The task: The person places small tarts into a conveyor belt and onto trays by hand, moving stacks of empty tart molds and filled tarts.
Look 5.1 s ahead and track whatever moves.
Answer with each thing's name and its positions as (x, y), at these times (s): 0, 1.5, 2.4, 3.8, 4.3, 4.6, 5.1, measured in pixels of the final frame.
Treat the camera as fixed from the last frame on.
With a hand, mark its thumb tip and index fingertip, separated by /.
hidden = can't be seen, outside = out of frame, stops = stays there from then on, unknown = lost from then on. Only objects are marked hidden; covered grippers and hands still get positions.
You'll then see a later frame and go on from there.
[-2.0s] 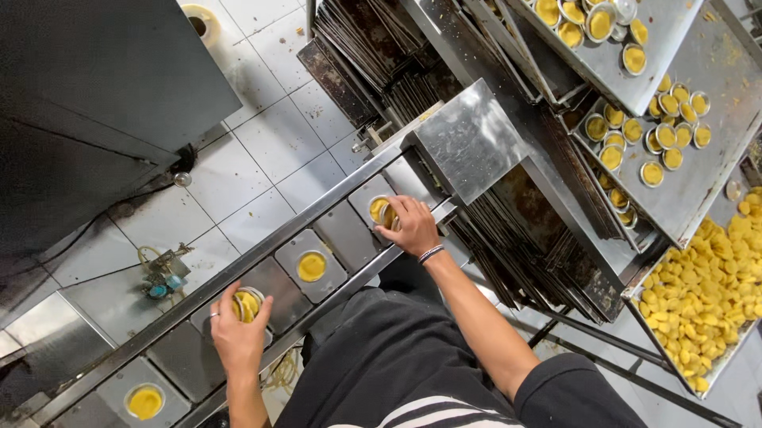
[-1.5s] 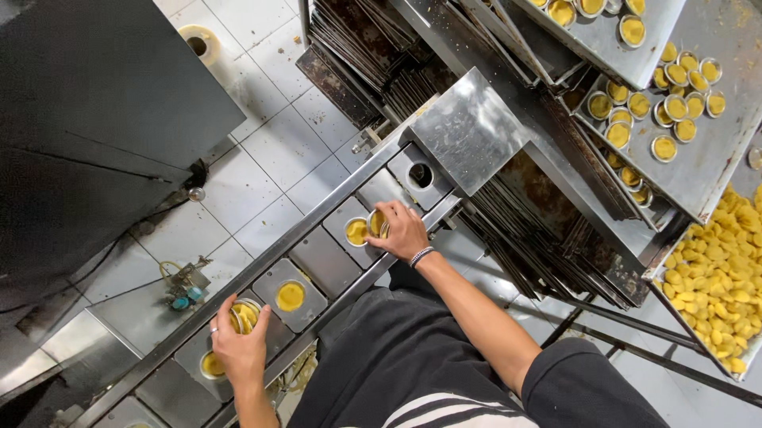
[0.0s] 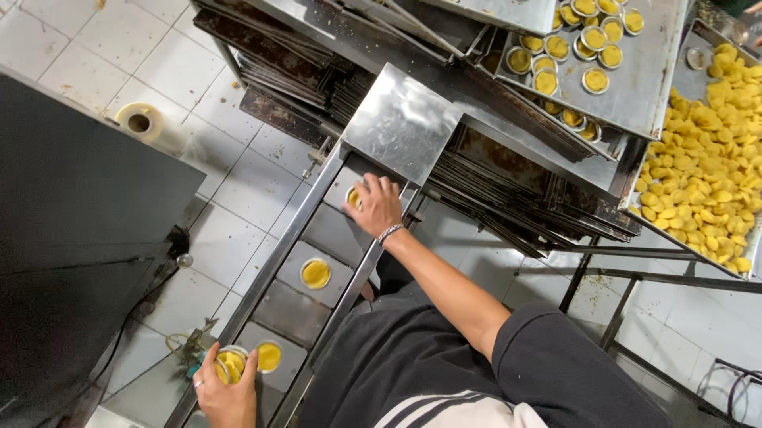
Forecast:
stack of dough-filled tart molds: (230, 365) (229, 372) (232, 369) (234, 377) (234, 382) (281, 338) (296, 308)
stack of dough-filled tart molds: (356, 197) (364, 211) (358, 200) (348, 217) (360, 218) (365, 197) (369, 223)
left hand: (253, 359)/(215, 350) (251, 362)/(214, 358) (257, 361)/(221, 353) (256, 372)/(221, 365) (256, 374)/(220, 370) (304, 337)/(271, 319) (319, 311)/(293, 290)
right hand: (341, 210)/(357, 190) (348, 224)/(360, 200) (338, 214)/(355, 183) (333, 234)/(342, 199) (338, 234)/(351, 202) (342, 211)/(358, 180) (344, 241)/(356, 216)

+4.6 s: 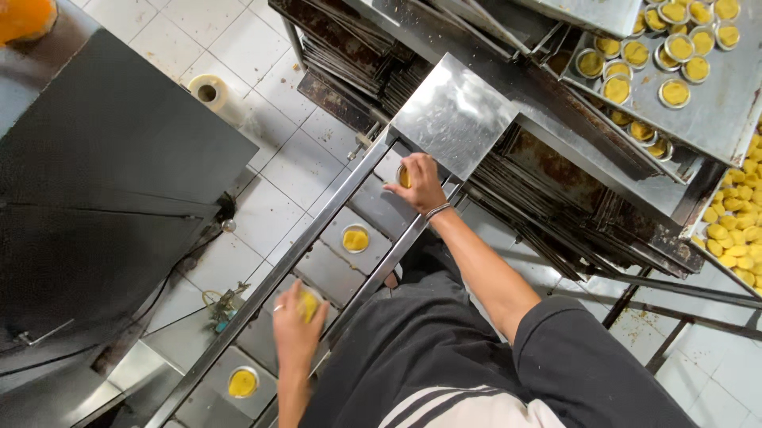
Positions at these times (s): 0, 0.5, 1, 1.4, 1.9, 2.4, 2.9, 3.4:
stack of dough-filled tart molds: (306, 306) (323, 281) (305, 303) (300, 297) (337, 273) (364, 243) (390, 204) (371, 231)
stack of dough-filled tart molds: (406, 176) (406, 204) (418, 171) (408, 185) (394, 213) (350, 336) stops
left hand: (327, 309)/(299, 286) (344, 288)/(323, 264) (322, 308)/(297, 296) (318, 293)/(309, 292) (350, 269)/(349, 266) (389, 255)/(358, 238) (405, 214)/(387, 193) (392, 231)/(365, 214)
right hand: (380, 194)/(401, 166) (378, 223)/(393, 201) (378, 186)/(395, 166) (382, 198)/(396, 166) (383, 240)/(383, 207) (452, 250)/(455, 229) (576, 339)/(575, 356) (601, 300)/(588, 312)

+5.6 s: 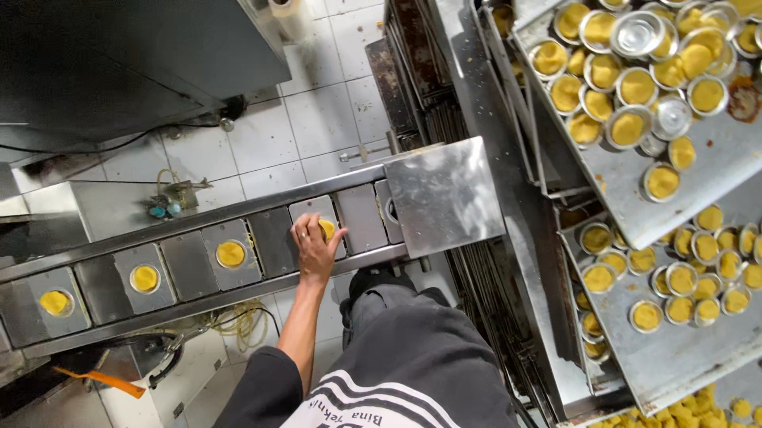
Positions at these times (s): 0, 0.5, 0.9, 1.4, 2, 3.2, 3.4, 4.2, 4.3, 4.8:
stack of dough-filled tart molds: (324, 229) (273, 258) (333, 228) (305, 227) hidden hidden hidden hidden hidden hidden
round metal tart mold: hidden hidden hidden hidden hidden outside outside outside outside (455, 165)
yellow dough piece: hidden hidden hidden hidden hidden outside outside outside outside (455, 165)
left hand: (349, 234)/(319, 218) (305, 249)/(273, 244) (367, 240)/(337, 216) (319, 238)/(286, 224) (323, 223)/(281, 219) (620, 51)/(625, 33) (617, 63)/(619, 55) (733, 139)/(719, 114) (709, 144)/(696, 122) (375, 185)/(362, 171)
right hand: (479, 376)/(470, 402) (493, 318)/(482, 332) (497, 320)/(486, 331) (526, 294)/(516, 292) (719, 84)/(723, 75) (685, 102)/(700, 89) (760, 90)/outside outside/(739, 116) (750, 121)/(723, 125) outside/(727, 135)

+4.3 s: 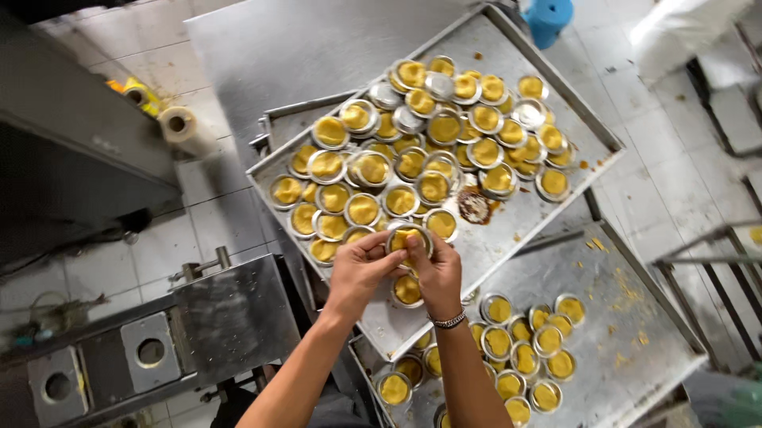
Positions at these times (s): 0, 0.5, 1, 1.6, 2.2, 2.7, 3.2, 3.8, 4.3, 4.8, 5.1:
round metal tart mold: (408, 243) (104, 320) (145, 345) (120, 362) hidden hidden hidden outside outside hidden hidden
yellow dough piece: (407, 241) (104, 320) (145, 345) (120, 362) hidden hidden hidden outside outside hidden hidden
yellow dough piece: hidden hidden hidden hidden hidden (404, 290) (393, 252) (454, 256) (445, 233) (554, 269) (597, 315)
left hand: (403, 260)/(399, 238) (123, 322)/(113, 308) (181, 350)/(150, 345) (123, 365)/(89, 363) unknown
right hand: (413, 242)/(405, 243) (451, 248)/(426, 248) (461, 249)/(450, 248) (414, 251)/(424, 227) (391, 248)/(394, 226) (389, 293)/(390, 278) (390, 268)/(399, 256) (460, 260)/(472, 248) (454, 237)/(470, 224) (565, 286)/(588, 276) (606, 326)/(628, 323)

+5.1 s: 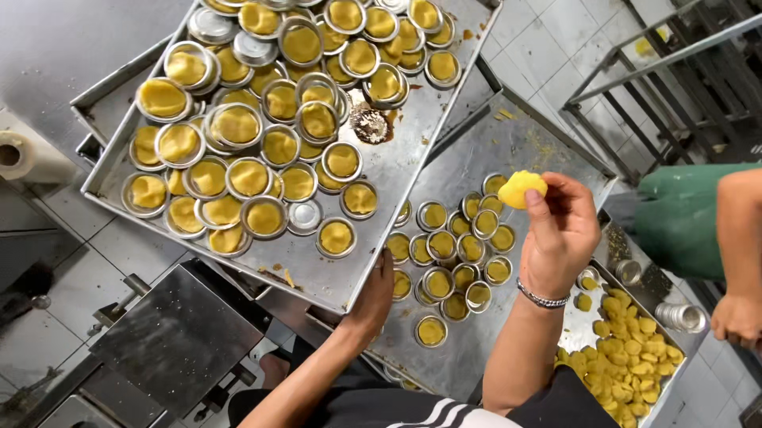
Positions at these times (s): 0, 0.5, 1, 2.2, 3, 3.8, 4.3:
yellow dough piece: (522, 188) (480, 245) (483, 253) (291, 302) outside outside outside
round metal tart mold: hidden (391, 248) (411, 237) (291, 302) outside outside outside
left hand: (380, 278)/(384, 250) (391, 276)/(394, 259) (397, 266)/(403, 248) (297, 320)/(268, 293) outside outside outside
right hand: (532, 196)/(550, 184) (478, 253)/(488, 239) (481, 262)/(488, 249) (290, 306)/(292, 263) outside (148, 415)/(146, 392) outside/(141, 407)

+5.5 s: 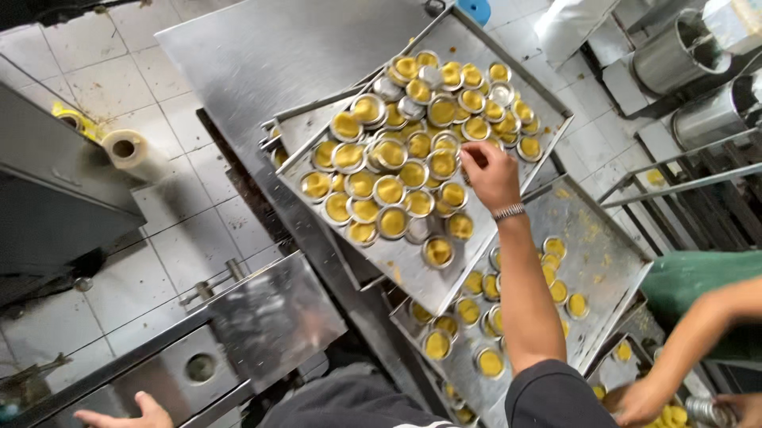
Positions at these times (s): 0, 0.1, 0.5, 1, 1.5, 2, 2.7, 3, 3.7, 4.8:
stack of metal tart molds: (443, 111) (443, 111) (438, 112) (445, 127) (452, 157) (441, 158) (380, 161) (381, 162) (464, 152) (494, 206)
dough-filled tart molds: (392, 222) (392, 222) (392, 222) (392, 222) (374, 228) (384, 193) (389, 233) (384, 237) (353, 211) (347, 201)
right hand: (463, 159)/(463, 155) (448, 133)/(457, 120) (432, 133)/(433, 109) (448, 154)/(431, 127) (451, 207)/(435, 182) (428, 188)/(429, 168) (390, 184)/(373, 154) (387, 180)/(365, 149) (475, 170)/(443, 133) (512, 217)/(481, 189)

